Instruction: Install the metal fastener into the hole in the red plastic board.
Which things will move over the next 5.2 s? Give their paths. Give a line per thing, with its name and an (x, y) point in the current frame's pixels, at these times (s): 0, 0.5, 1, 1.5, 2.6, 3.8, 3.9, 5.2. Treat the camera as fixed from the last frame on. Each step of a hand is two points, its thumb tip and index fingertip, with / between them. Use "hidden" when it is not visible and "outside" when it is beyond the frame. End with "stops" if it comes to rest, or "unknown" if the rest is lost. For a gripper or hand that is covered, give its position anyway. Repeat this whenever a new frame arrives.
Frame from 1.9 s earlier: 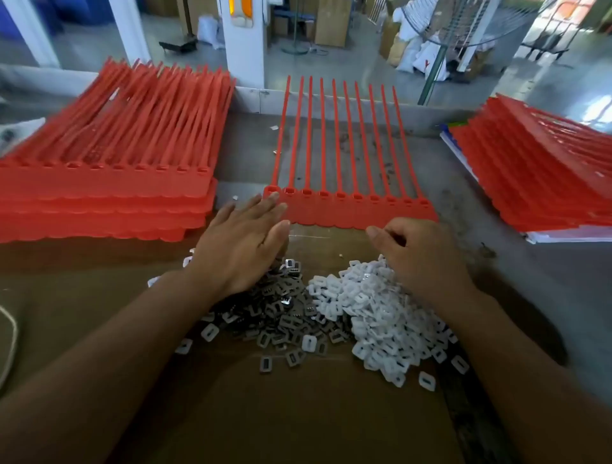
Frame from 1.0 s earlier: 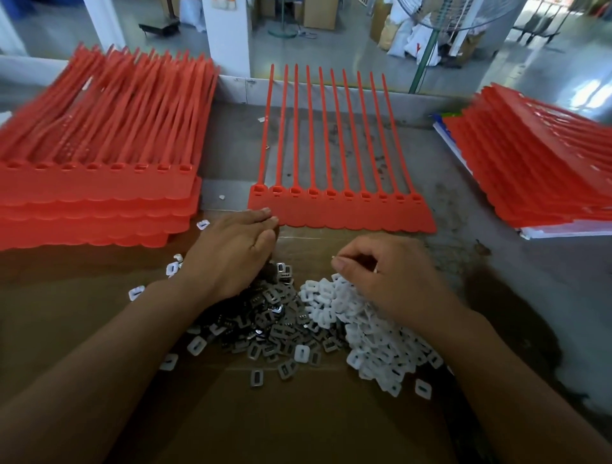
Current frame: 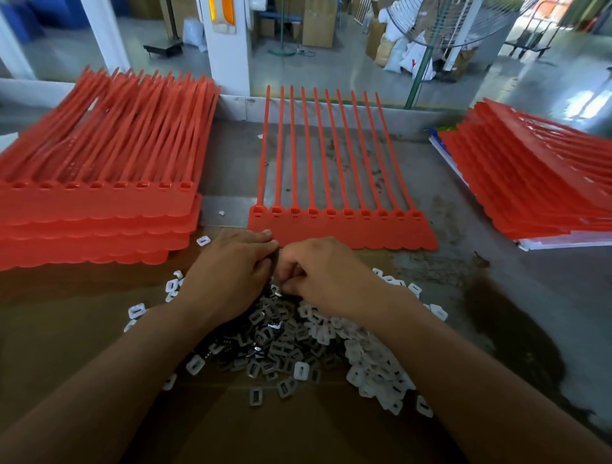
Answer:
small metal fastener: hidden hidden hidden (287, 277) (258, 211) stops
small metal fastener: hidden hidden hidden hidden hidden hidden (284, 283) (288, 212)
left hand: (271, 250)/(285, 232) (268, 253)/(278, 235) (271, 253)/(281, 235) (269, 253)/(281, 236) (264, 253)/(280, 237) stops
right hand: (280, 280)/(273, 279) (294, 267)/(288, 273) (281, 281)/(265, 283) (290, 272)/(275, 271) (257, 210)/(261, 203) (283, 273)/(274, 271) (283, 278)/(272, 275) (287, 209)/(284, 212)

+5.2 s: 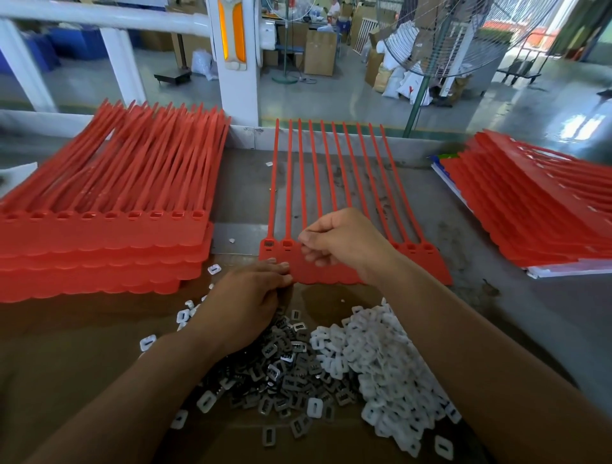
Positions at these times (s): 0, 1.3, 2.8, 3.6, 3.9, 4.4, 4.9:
small metal fastener: (299, 241) (288, 246) stops
small metal fastener: hidden hidden (292, 315) (316, 238) (306, 242) stops
left hand: (273, 281)/(296, 266) (271, 286)/(296, 265) (271, 292)/(296, 290) (276, 283)/(301, 266) stops
right hand: (299, 238)/(296, 242) (289, 237)/(291, 232) (289, 315)/(282, 307) (320, 231)/(313, 236) (313, 234)/(312, 241) (306, 237)/(306, 241) (303, 240)/(300, 238)

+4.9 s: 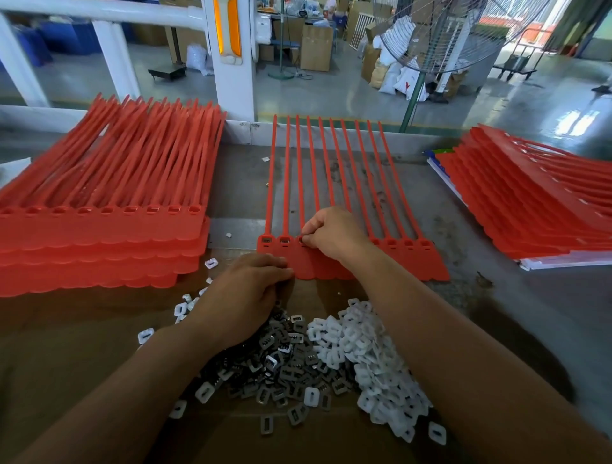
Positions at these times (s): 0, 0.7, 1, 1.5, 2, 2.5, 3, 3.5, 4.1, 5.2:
small metal fastener: hidden hidden hidden hidden hidden (295, 317) (294, 321) (330, 245) (320, 240) (321, 240)
right hand: (300, 235)/(297, 233) (294, 291)/(290, 289) (290, 325)/(282, 316) (294, 319)/(288, 316) (295, 303)/(281, 309) (296, 305)/(282, 312) (291, 320)/(287, 312) (334, 245)/(324, 244) (323, 233)/(318, 239) (322, 238)/(318, 234)

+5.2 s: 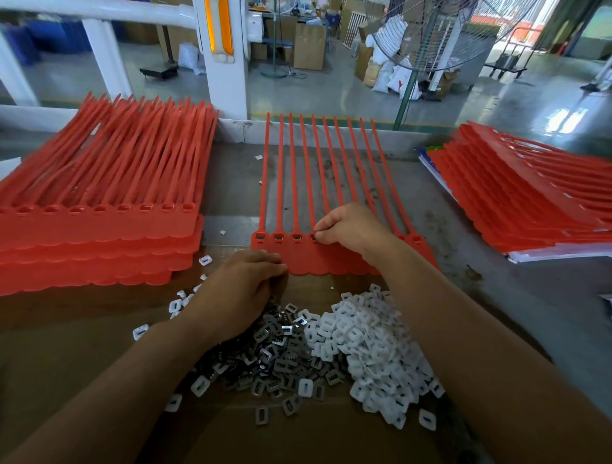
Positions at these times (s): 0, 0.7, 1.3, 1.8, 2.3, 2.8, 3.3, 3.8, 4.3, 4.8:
small metal fastener: hidden (286, 310) (289, 286) (338, 239) (329, 236) stops
right hand: (314, 234)/(310, 231) (286, 308)/(275, 298) (289, 275)/(282, 284) (342, 235)/(330, 232) (329, 236)/(322, 231) (333, 236)/(325, 233) (348, 242)/(324, 231) (352, 245)/(331, 239) (302, 279)/(289, 274) (283, 330)/(279, 321)

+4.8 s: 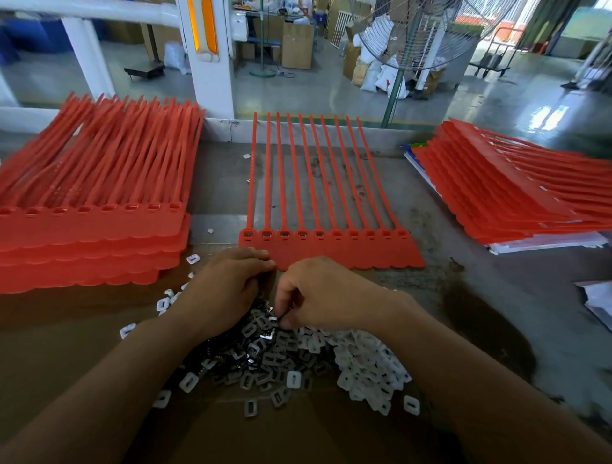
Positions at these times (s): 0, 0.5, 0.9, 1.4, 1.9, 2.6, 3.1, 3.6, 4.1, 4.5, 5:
small metal fastener: (275, 320) (283, 292) (351, 233) (336, 233) stops
right hand: (272, 324)/(268, 315) (281, 290)/(275, 288) (350, 226)/(345, 231) (336, 225)/(333, 232) (337, 226)/(334, 235) (336, 221)/(333, 225) (310, 239)/(307, 238) (267, 324)/(257, 311) (268, 316)/(272, 313) (277, 307)/(254, 304) (266, 315)/(254, 317)

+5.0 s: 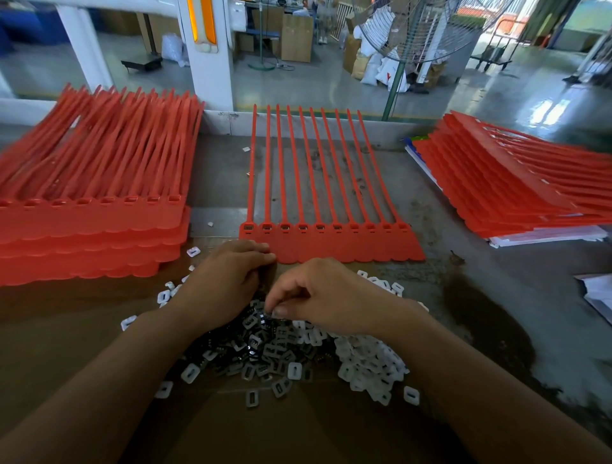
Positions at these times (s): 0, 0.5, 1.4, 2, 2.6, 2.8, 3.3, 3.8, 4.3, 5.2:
small metal fastener: (268, 314) (272, 317) (352, 224) stops
small metal fastener: hidden hidden hidden hidden hidden hidden hidden (268, 309) (312, 260) (370, 226)
right hand: (267, 307)/(255, 309) (269, 308)/(261, 311) (351, 222)/(350, 221) (353, 222)/(343, 224) (350, 224)/(348, 217) (352, 219)/(348, 215) (269, 300)/(261, 290) (264, 309)/(258, 302) (305, 266)/(305, 260) (371, 220)/(364, 221)

